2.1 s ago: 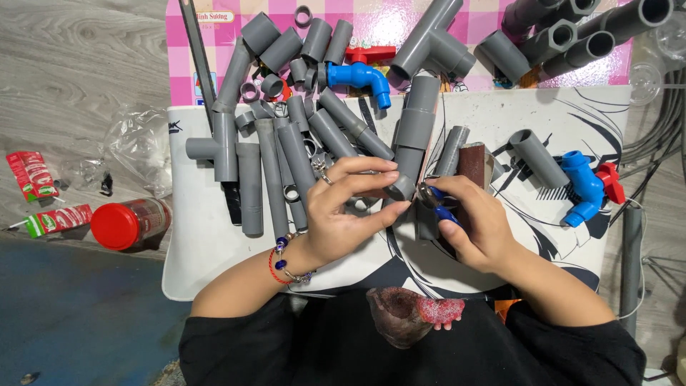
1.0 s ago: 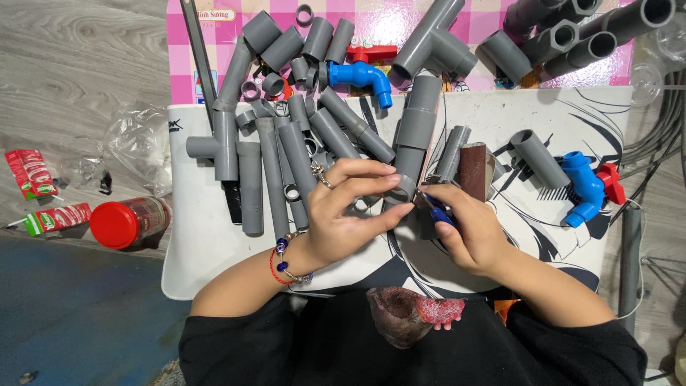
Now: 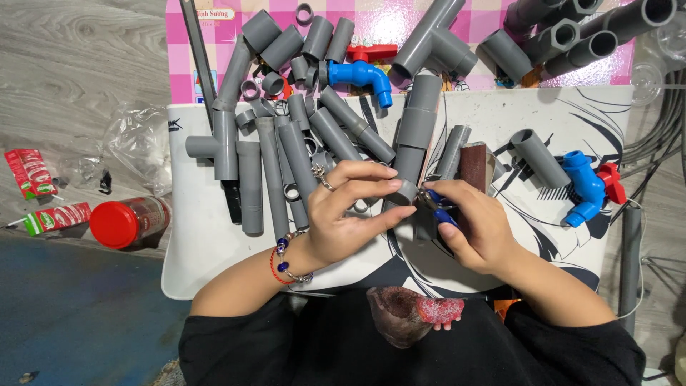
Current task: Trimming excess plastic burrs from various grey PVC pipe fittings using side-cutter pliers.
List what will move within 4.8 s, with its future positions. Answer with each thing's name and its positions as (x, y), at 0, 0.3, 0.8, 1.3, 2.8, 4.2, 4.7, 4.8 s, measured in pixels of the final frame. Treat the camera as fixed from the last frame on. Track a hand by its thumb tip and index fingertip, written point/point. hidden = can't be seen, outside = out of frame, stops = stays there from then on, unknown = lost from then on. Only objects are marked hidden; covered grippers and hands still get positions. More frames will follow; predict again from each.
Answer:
blue-handled side-cutter pliers: (439, 209) (440, 208) (423, 216) (421, 218) (416, 218) (382, 212) (394, 207) (395, 206)
short grey PVC ring: (404, 192) (403, 190) (400, 190) (401, 190) (394, 181) (364, 167) (378, 157) (378, 157)
left hand: (411, 207)/(399, 185) (409, 205)/(399, 180) (408, 200)/(400, 170) (414, 199)/(406, 172) (404, 197)/(405, 185) (375, 178)/(373, 177) (388, 168)/(386, 165) (389, 170)/(388, 167)
right hand: (442, 225)/(429, 187) (441, 221)/(429, 185) (434, 219)/(396, 212) (436, 200)/(399, 224) (392, 241)/(408, 256) (361, 221)/(365, 238) (370, 213)/(371, 230) (369, 214)/(370, 232)

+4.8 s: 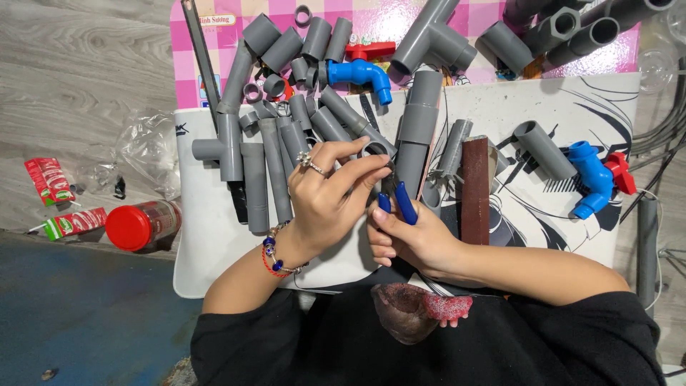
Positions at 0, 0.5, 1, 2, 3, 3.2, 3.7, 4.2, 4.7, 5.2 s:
blue-handled side-cutter pliers: (396, 200) (399, 183) (411, 177) (418, 174) (418, 175) (418, 174) (418, 172) (418, 175) (421, 182) (387, 199)
short grey PVC ring: (375, 151) (367, 147) (360, 163) (363, 172) (362, 168) (362, 167) (361, 168) (363, 167) (367, 165) (359, 166)
left hand: (387, 164)/(385, 161) (380, 164)/(364, 138) (373, 174)/(351, 159) (385, 184)/(354, 171) (381, 182)/(357, 168) (379, 180)/(354, 165) (381, 181)/(357, 167) (380, 181)/(358, 167) (384, 177)/(366, 161) (374, 163)/(357, 150)
right hand: (370, 209)/(372, 226) (381, 194)/(380, 197) (397, 181)/(395, 166) (413, 184)/(408, 153) (412, 186)/(406, 155) (411, 185)/(407, 154) (413, 180)/(410, 149) (415, 180)/(418, 155) (401, 187)/(404, 188) (369, 209)/(384, 227)

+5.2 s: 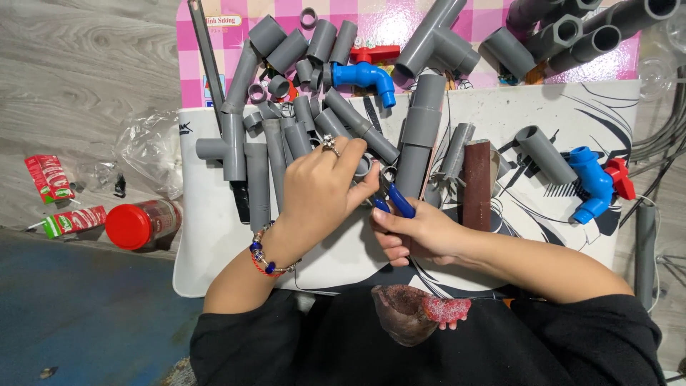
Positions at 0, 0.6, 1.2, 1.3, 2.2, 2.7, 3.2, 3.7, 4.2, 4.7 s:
blue-handled side-cutter pliers: (388, 200) (391, 202) (412, 183) (412, 184) (491, 177) (491, 177) (491, 177) (481, 179) (532, 162) (449, 215)
short grey PVC ring: (361, 166) (360, 169) (358, 152) (361, 157) (359, 174) (365, 182) (378, 194) (384, 200) (396, 180) (402, 207)
left hand: (376, 164)/(360, 151) (383, 163)/(357, 157) (355, 160)/(349, 161) (358, 168)/(355, 164) (371, 167)/(371, 161) (374, 176)/(373, 175) (395, 187)/(385, 188) (397, 200)/(389, 193) (398, 197)/(398, 167) (422, 225)/(401, 193)
right hand: (370, 210)/(385, 228) (371, 210)/(384, 231) (396, 194)/(396, 207) (410, 202)/(388, 179) (624, 248)/(638, 225) (634, 270)/(647, 250) outside (481, 225)/(501, 180) (530, 200)/(517, 127) (431, 237)/(431, 186)

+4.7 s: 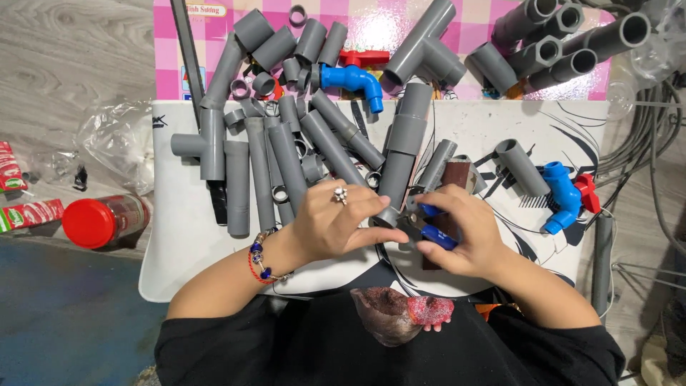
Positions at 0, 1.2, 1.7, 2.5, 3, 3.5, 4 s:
short grey PVC ring: (387, 218) (387, 214) (389, 217) (391, 211) (390, 206) (386, 194) (391, 203)
left hand: (407, 236)/(388, 204) (400, 231)/(389, 197) (402, 234)/(396, 201) (400, 228)/(400, 191) (398, 221)/(401, 187) (393, 209)/(397, 174) (399, 219)/(396, 184)
right hand: (414, 247)/(414, 196) (417, 240)/(407, 198) (422, 242)/(407, 198) (422, 238)/(413, 201) (422, 233)/(414, 203) (428, 219)/(405, 218) (423, 232)/(408, 204)

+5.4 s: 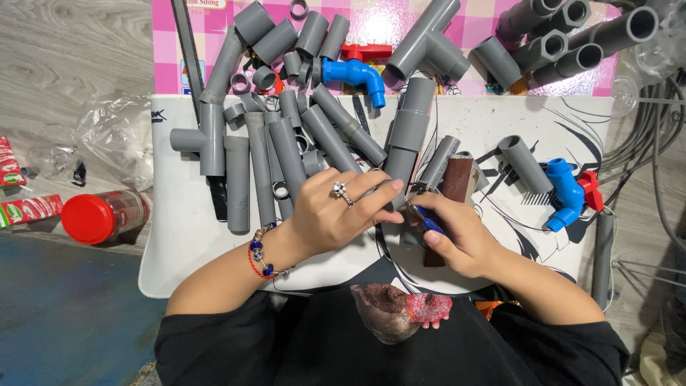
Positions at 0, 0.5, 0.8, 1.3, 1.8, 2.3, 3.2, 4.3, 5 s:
blue-handled side-cutter pliers: (429, 220) (430, 220) (430, 219) (432, 219) (434, 220) (432, 221) (435, 220) (444, 218) (439, 218)
left hand: (402, 216)/(403, 182) (402, 216)/(405, 182) (401, 217)/(407, 183) (400, 218)/(407, 184) (405, 226)/(402, 188) (405, 232)/(399, 190) (403, 217)/(404, 188) stops
right hand: (429, 230)/(406, 206) (432, 226)/(408, 203) (431, 227)/(410, 203) (429, 230)/(410, 201) (434, 231)/(414, 204) (428, 233)/(411, 200) (424, 229)/(415, 198) (435, 230)/(423, 193) (424, 232)/(428, 191)

